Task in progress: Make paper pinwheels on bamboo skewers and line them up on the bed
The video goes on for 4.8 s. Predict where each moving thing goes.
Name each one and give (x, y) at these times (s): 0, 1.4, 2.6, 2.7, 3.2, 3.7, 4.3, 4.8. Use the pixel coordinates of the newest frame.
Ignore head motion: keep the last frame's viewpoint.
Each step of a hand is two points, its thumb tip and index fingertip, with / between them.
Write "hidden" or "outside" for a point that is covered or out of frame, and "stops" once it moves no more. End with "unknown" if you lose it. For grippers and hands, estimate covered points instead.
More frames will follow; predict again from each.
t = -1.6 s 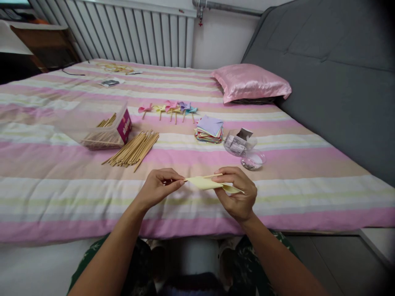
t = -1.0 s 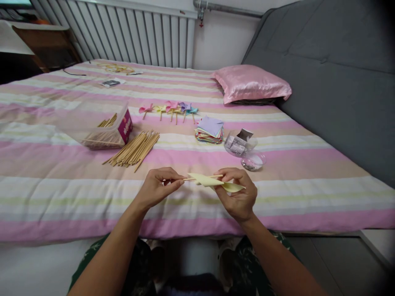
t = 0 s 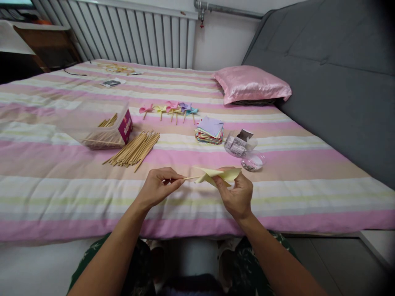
yellow paper pinwheel on a bamboo skewer: (215, 173) (213, 159) (213, 151) (214, 151) (216, 153) (225, 162) stops
left hand: (185, 180)/(187, 179) (202, 184)/(201, 186) (206, 189)/(207, 190) (206, 189)/(206, 190) (207, 191)/(207, 192) (209, 198)/(209, 199) stops
right hand: (215, 177)/(218, 173) (200, 180)/(197, 179) (220, 167)/(219, 172) (223, 166)/(222, 170) (235, 162)/(229, 159) (229, 164)/(228, 162) stops

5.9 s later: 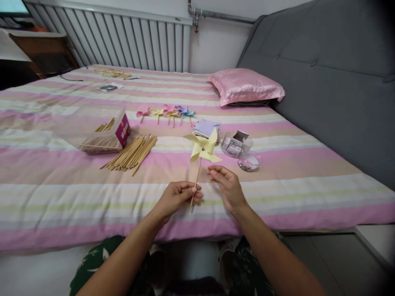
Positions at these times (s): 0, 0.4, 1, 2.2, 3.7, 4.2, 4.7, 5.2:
yellow paper pinwheel on a bamboo skewer: (203, 150) (208, 150) (218, 151) (218, 147) (214, 147) (225, 144) (230, 143) (219, 144)
left hand: (199, 188)/(201, 190) (202, 191)/(203, 194) (204, 194)/(205, 194) (205, 195)/(205, 196) (205, 195)/(204, 198) (203, 194)/(204, 193) (203, 193)/(204, 194) (203, 195)/(204, 199)
right hand: (211, 171)/(209, 168) (197, 182)/(195, 180) (204, 175)/(202, 173) (204, 175)/(202, 174) (201, 177)/(199, 177) (207, 173)/(204, 171) (210, 171)/(208, 169) (204, 175)/(202, 173)

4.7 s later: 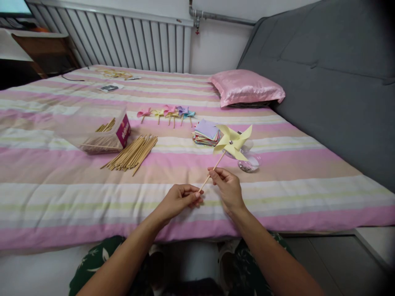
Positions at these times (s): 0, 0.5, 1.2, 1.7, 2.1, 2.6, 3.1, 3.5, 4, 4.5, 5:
yellow paper pinwheel on a bamboo skewer: (230, 144) (219, 144) (217, 145) (215, 145) (214, 145) (215, 145) (218, 145) (227, 153) (227, 153) (220, 151) (228, 158)
left hand: (203, 194)/(205, 194) (204, 195)/(204, 199) (204, 195)/(204, 197) (203, 196)/(204, 198) (204, 196)/(203, 200) (204, 197)/(199, 201) (203, 198)/(198, 201) (204, 201)/(200, 204) (204, 203)/(199, 205) (201, 198)/(200, 204) (201, 199)/(201, 206)
right hand: (210, 171)/(209, 170) (204, 176)/(202, 174) (203, 176)/(201, 175) (202, 177)/(201, 175) (202, 177)/(199, 175) (201, 178)/(197, 174) (224, 167)/(220, 157) (230, 161)/(226, 158) (226, 163)/(226, 159) (243, 160)/(244, 153) (233, 160)/(232, 155)

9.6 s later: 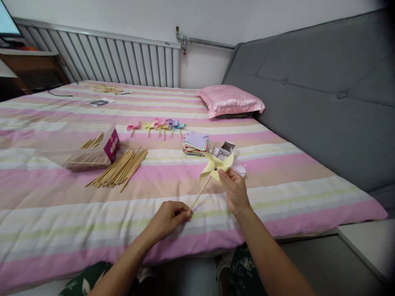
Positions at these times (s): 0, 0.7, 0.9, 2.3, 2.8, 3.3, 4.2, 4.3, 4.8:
yellow paper pinwheel on a bamboo skewer: (215, 169) (204, 160) (204, 160) (214, 164) (196, 155) (209, 164) (219, 170) (219, 170) (217, 173)
left hand: (190, 214)/(191, 221) (189, 208)/(190, 214) (189, 207)/(190, 214) (189, 210)/(188, 214) (189, 205)/(188, 210) (191, 212)/(190, 220) (193, 215)/(192, 224) (193, 214)/(192, 224) (188, 221)/(192, 225)
right hand: (220, 170)/(217, 165) (217, 171)/(215, 176) (219, 170)/(215, 175) (213, 174)/(216, 172) (215, 174)/(217, 170) (213, 173)/(212, 170) (219, 172)/(220, 166) (219, 172)/(220, 168) (217, 174)/(217, 172)

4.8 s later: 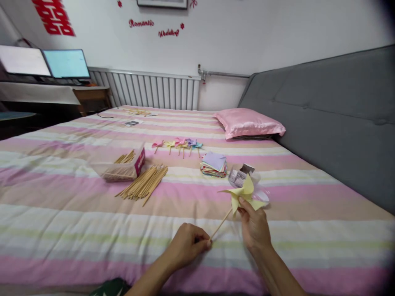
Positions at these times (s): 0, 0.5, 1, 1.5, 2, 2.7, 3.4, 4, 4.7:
yellow paper pinwheel on a bamboo skewer: (240, 196) (223, 178) (224, 179) (224, 178) (236, 189) (240, 192) (240, 195) (241, 194) (207, 170)
left hand: (209, 245)/(212, 251) (211, 229)/(209, 239) (213, 229)/(211, 240) (212, 229)/(210, 239) (212, 236)/(210, 247) (211, 240)/(210, 251) (208, 244)/(212, 250) (209, 244)/(212, 252) (203, 221)/(204, 224)
right hand: (240, 197)/(241, 195) (232, 198)/(226, 200) (224, 201)/(223, 205) (234, 197)/(233, 201) (243, 192)/(242, 185) (240, 195)/(241, 193) (240, 198)/(242, 197) (241, 198)/(242, 198) (241, 196)/(234, 192)

